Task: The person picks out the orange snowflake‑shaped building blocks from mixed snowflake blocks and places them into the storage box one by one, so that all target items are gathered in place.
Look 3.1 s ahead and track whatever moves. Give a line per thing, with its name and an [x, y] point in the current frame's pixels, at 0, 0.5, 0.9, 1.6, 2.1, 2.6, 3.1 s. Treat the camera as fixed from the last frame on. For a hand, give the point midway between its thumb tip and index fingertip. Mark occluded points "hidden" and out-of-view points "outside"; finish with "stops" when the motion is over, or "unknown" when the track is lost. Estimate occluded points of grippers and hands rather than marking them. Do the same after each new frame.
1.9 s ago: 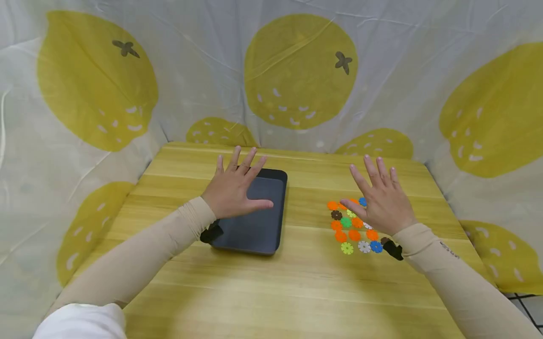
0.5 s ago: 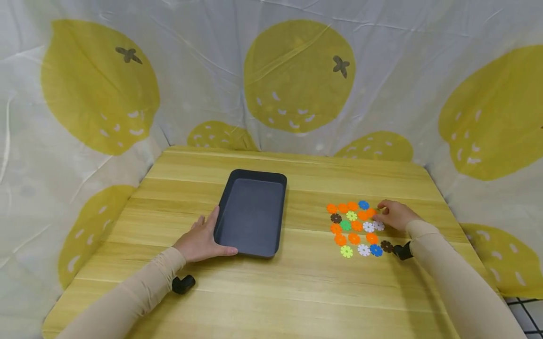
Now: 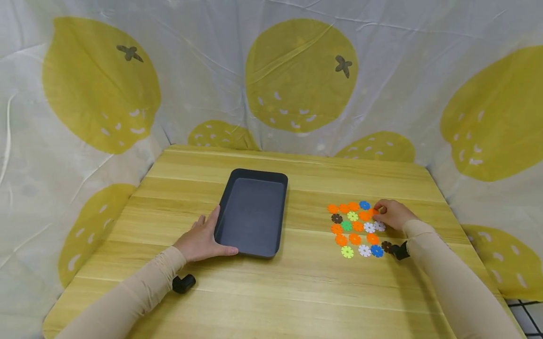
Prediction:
orange snowflake block: [373, 213] [377, 212] [379, 210] [332, 167] [267, 173] [238, 183] [238, 184]
right hand: [369, 215] [375, 216] [378, 209] [329, 167] [265, 172] [240, 186] [239, 189]

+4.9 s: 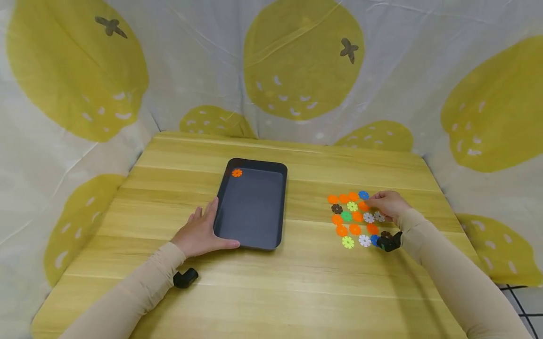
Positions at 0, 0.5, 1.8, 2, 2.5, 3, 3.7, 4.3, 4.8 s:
orange snowflake block: [363, 206] [363, 206] [370, 188] [364, 176] [315, 155] [264, 160] [246, 175] stops
right hand: [361, 202] [360, 209] [367, 188] [361, 175] [312, 155] [263, 163] [247, 178] [246, 177] [260, 170]

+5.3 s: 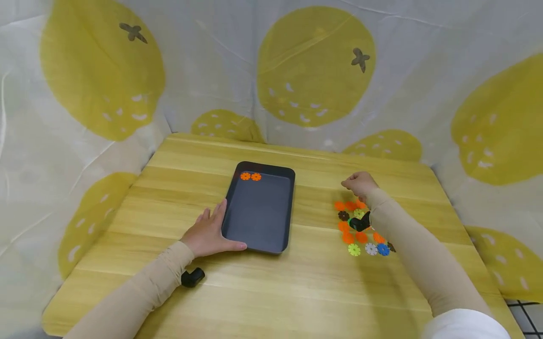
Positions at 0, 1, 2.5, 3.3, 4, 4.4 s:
orange snowflake block: [361, 204] [360, 204] [311, 165] [244, 182] [240, 185] [240, 185]
right hand: [338, 185] [356, 205] [309, 165] [245, 182] [242, 185] [248, 180]

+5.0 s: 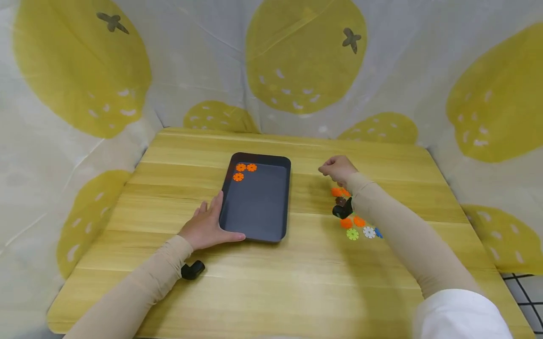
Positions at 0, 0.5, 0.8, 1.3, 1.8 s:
right hand: [316, 170] [347, 191] [344, 192] [348, 191] [351, 183]

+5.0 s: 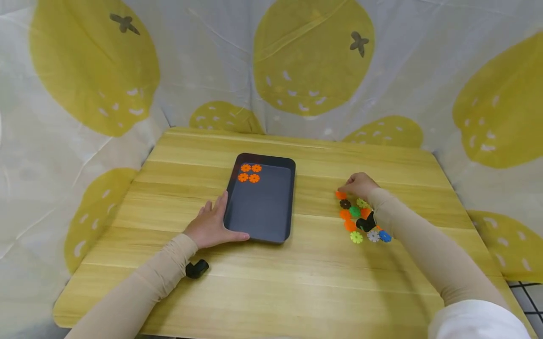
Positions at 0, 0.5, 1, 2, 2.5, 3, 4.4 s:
orange snowflake block: [340, 194] [340, 193] [342, 193] [304, 164] [261, 174] [242, 186] [239, 187]
right hand: [338, 190] [336, 197] [339, 194] [301, 164] [261, 174] [244, 184] [305, 181]

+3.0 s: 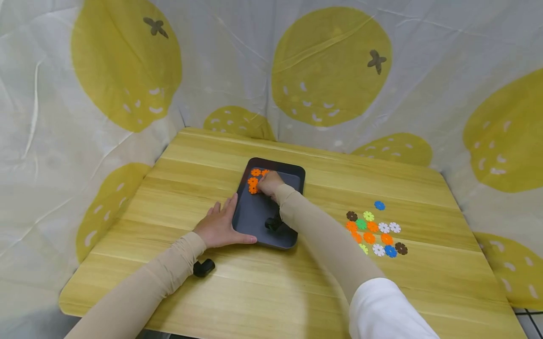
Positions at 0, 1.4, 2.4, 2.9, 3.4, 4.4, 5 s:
orange snowflake block: [386, 238] [386, 238] [386, 238] [388, 236] [376, 211] [268, 191] [261, 194]
right hand: [255, 188] [316, 190] [384, 240] [386, 239] [374, 209] [268, 190] [260, 194]

